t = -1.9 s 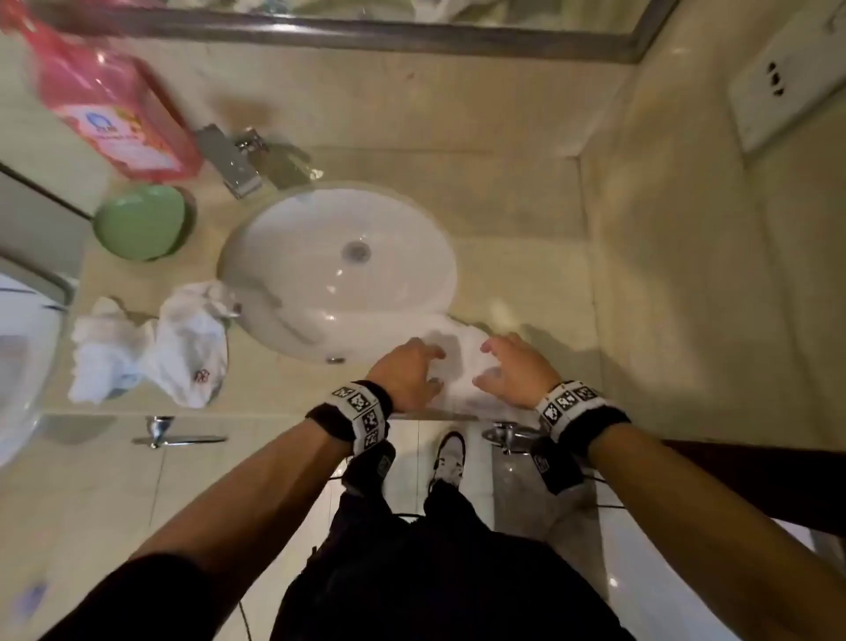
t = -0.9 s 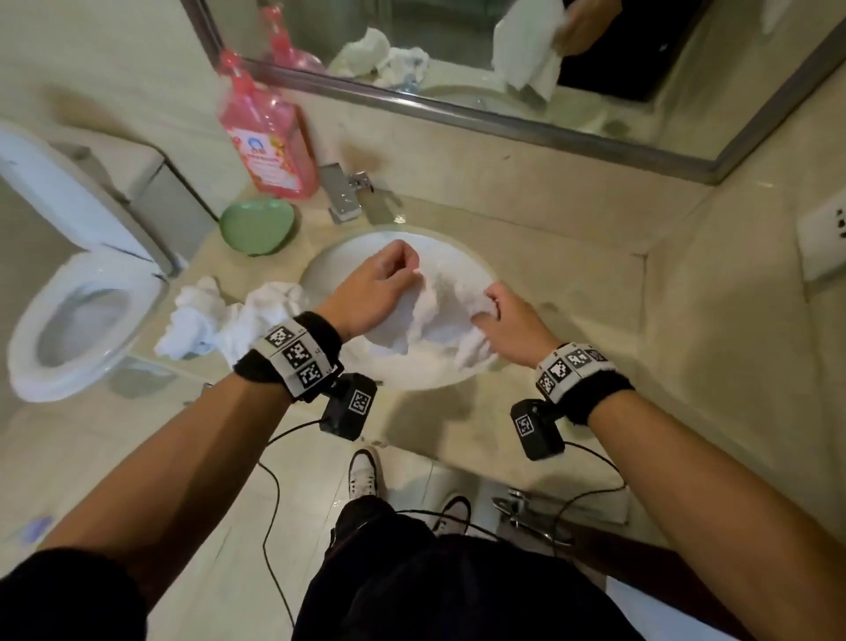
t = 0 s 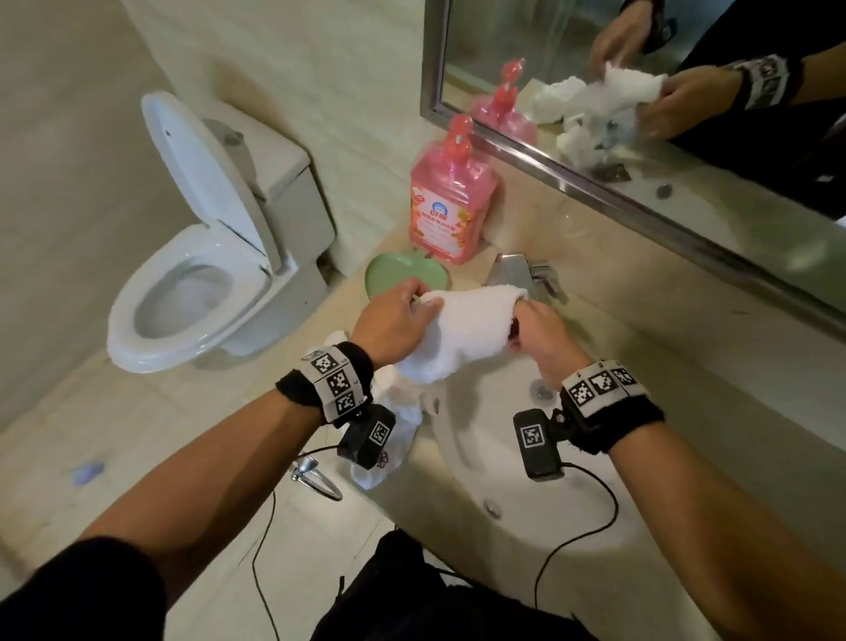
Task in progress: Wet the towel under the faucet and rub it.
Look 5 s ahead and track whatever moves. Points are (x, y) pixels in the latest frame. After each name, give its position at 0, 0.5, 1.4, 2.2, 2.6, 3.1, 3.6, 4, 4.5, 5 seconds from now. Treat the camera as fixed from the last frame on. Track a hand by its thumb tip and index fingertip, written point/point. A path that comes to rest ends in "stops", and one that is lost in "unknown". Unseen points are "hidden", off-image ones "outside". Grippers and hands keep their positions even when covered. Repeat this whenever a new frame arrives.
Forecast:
white towel: (461, 329) (427, 298) (425, 315) (416, 305) (452, 332) (571, 412) (634, 433) (631, 408) stops
left hand: (436, 297)/(425, 303) (393, 259)/(379, 266) (421, 306)/(420, 315) (407, 305)/(405, 314) (399, 307)/(411, 306) (572, 339)/(605, 338) (621, 357)/(618, 331) (592, 351)/(601, 338) (658, 306)/(666, 332) (670, 297)/(667, 316)
right hand: (509, 301)/(492, 316) (479, 278)/(477, 290) (420, 286)/(432, 262) (415, 283)/(424, 268) (476, 348)/(473, 331) (603, 380)/(606, 379) (652, 379)/(682, 368) (701, 343)/(703, 340) (662, 318)/(642, 339) (671, 320)/(659, 325)

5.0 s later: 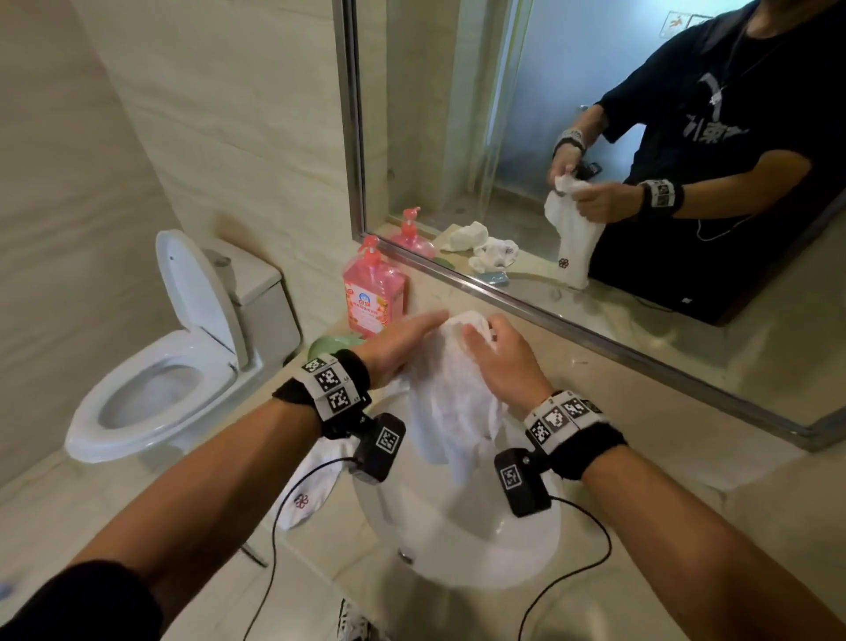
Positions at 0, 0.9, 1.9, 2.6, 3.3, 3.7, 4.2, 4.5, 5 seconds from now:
white towel: (452, 391) (452, 375) (449, 374) (455, 389) (448, 371) (450, 366) (453, 386) (437, 395) (425, 345)
left hand: (450, 309)/(461, 327) (460, 325)/(471, 339) (420, 332)/(420, 334) (461, 323)/(473, 344) (435, 359)/(421, 365) (450, 306)/(457, 332) (476, 344)/(472, 367) (402, 411)/(395, 384) (398, 305)/(402, 322)
right hand: (461, 327)/(467, 338) (467, 318)/(458, 334) (485, 369)/(496, 376) (459, 318)/(452, 348) (474, 369)/(499, 377) (455, 343)/(456, 353) (466, 318)/(471, 341) (455, 412)/(476, 384) (449, 326)/(460, 324)

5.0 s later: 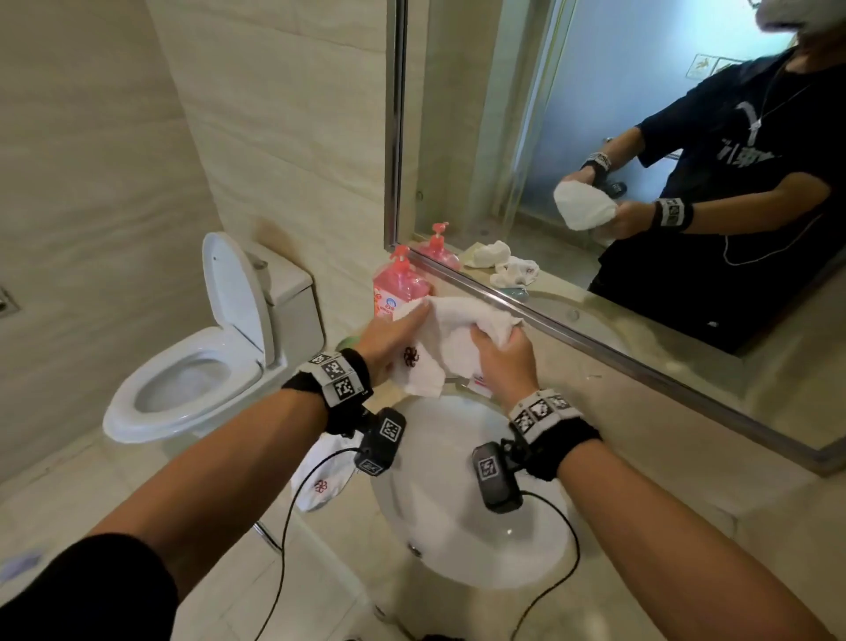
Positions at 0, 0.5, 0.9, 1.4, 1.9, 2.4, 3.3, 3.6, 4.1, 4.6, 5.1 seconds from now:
white towel: (449, 341) (420, 341) (423, 355) (432, 379) (454, 393) (429, 393) (442, 371) (435, 376) (443, 360) (448, 366) (436, 372)
left hand: (428, 302)/(430, 320) (427, 304)/(435, 328) (399, 374)/(398, 329) (417, 343)/(407, 354) (460, 299)/(466, 321) (420, 386)/(416, 370) (466, 308)/(471, 325) (399, 362)/(396, 353) (452, 295)/(458, 320) (466, 353)/(450, 357) (415, 348)/(415, 346)
right hand: (472, 326)/(482, 325) (426, 303)/(429, 317) (408, 369)/(453, 334) (459, 342)/(465, 351) (468, 287)/(459, 324) (440, 347)/(469, 353) (461, 296)/(455, 328) (447, 365)/(469, 360) (448, 304)/(445, 318) (454, 315)/(458, 340) (465, 386)/(474, 386)

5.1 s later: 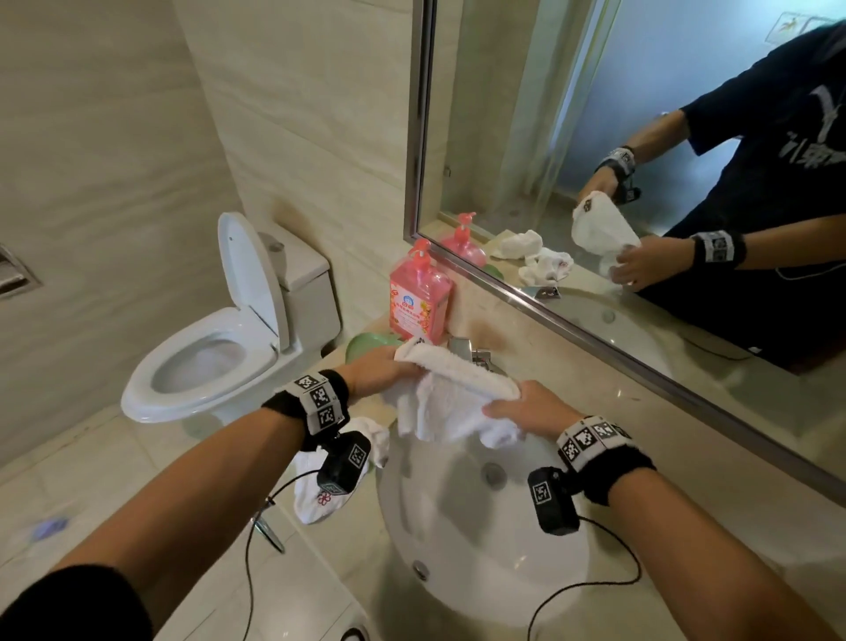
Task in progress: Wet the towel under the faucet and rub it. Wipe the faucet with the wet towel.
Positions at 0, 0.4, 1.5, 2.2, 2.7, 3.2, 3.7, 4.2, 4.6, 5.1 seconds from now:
white towel: (451, 394) (463, 345) (463, 428) (467, 412) (458, 416) (431, 413) (462, 429) (452, 426) (458, 428) (459, 424)
left hand: (429, 367)/(429, 362) (455, 330)/(471, 344) (443, 422)/(443, 418) (457, 405)/(454, 404) (437, 390)/(441, 396) (424, 385)/(425, 394) (468, 408)/(472, 411) (453, 410)/(454, 402) (460, 414)/(465, 406) (447, 401)/(448, 409)
right hand: (483, 410)/(494, 409) (452, 346)/(458, 345) (501, 419)/(488, 415) (490, 387)/(481, 377) (481, 410)/(475, 407) (455, 405)/(446, 401) (465, 419)/(467, 419) (457, 415)/(454, 407) (457, 418)/(462, 408) (465, 410)/(467, 407)

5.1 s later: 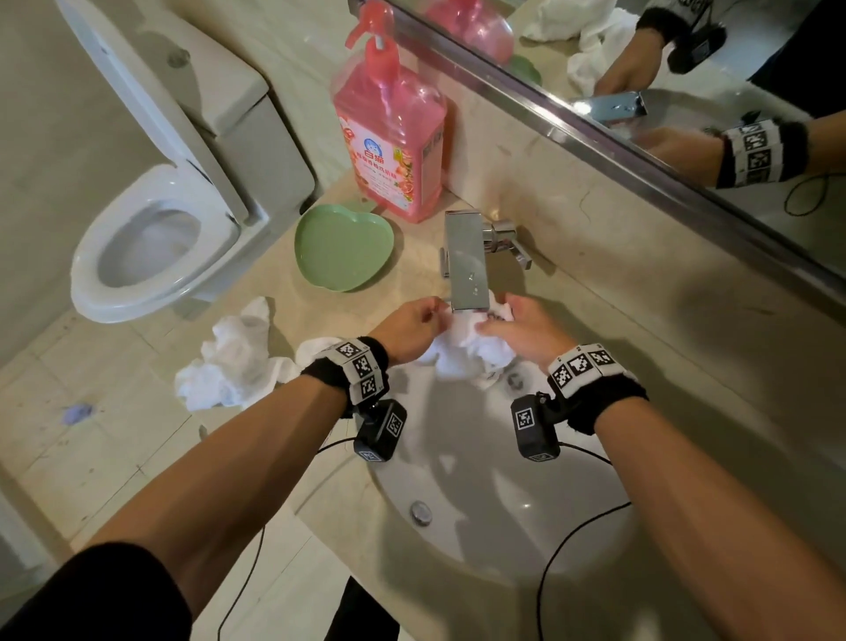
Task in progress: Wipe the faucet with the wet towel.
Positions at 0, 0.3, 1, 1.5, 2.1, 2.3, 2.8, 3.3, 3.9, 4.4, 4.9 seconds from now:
left hand: (447, 314)/(449, 323) (451, 327)/(464, 319) (423, 339)/(427, 336) (452, 320)/(453, 324) (443, 313)/(450, 306) (436, 333)/(436, 335) (470, 342)/(476, 330) (450, 313)/(450, 315) (470, 314)/(485, 310) (448, 306)/(440, 322) (442, 323)/(448, 325)
right hand: (474, 324)/(478, 315) (479, 314)/(474, 314) (482, 297)/(474, 304) (475, 312)/(478, 316) (457, 314)/(450, 322) (474, 314)/(462, 308) (481, 309)/(475, 306) (453, 324)/(443, 321) (476, 326)/(484, 342) (460, 327)/(459, 320) (459, 331)/(460, 320)

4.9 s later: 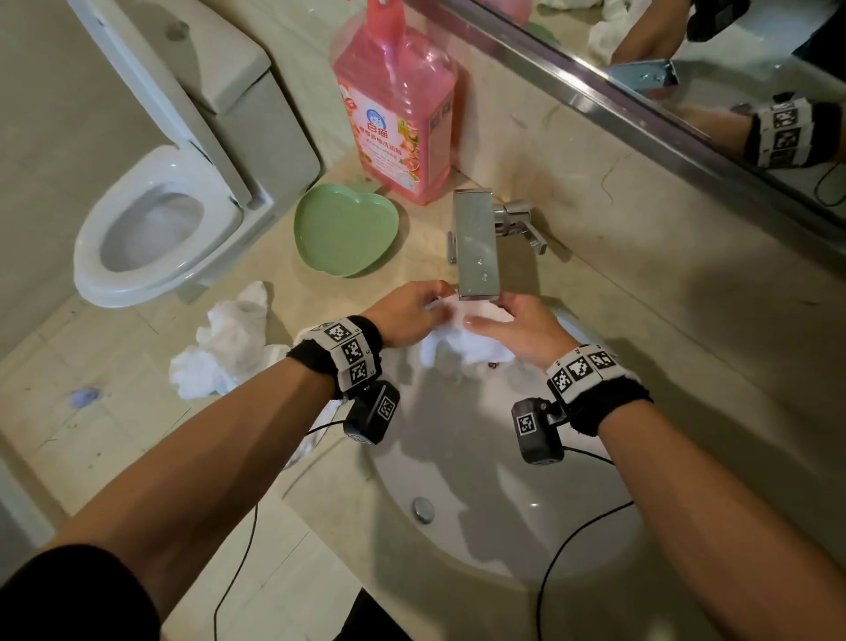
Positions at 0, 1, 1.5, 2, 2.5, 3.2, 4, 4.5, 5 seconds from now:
white towel: (467, 338) (462, 334) (479, 335) (456, 328) (459, 332) (484, 330) (461, 330) (482, 335) (468, 332)
left hand: (447, 311)/(454, 313) (445, 299)/(445, 289) (480, 303)/(488, 282) (434, 288)/(426, 305) (450, 312)/(453, 304) (456, 317)/(456, 314) (444, 326)/(436, 315) (482, 300)/(489, 305) (447, 291)/(440, 307)
right hand: (466, 320)/(467, 309) (463, 310)/(457, 289) (478, 318)/(478, 308) (477, 323)/(479, 303) (481, 301)/(477, 290) (493, 282)/(496, 304) (474, 300)/(473, 307) (483, 333)/(491, 335) (487, 324)/(477, 318)

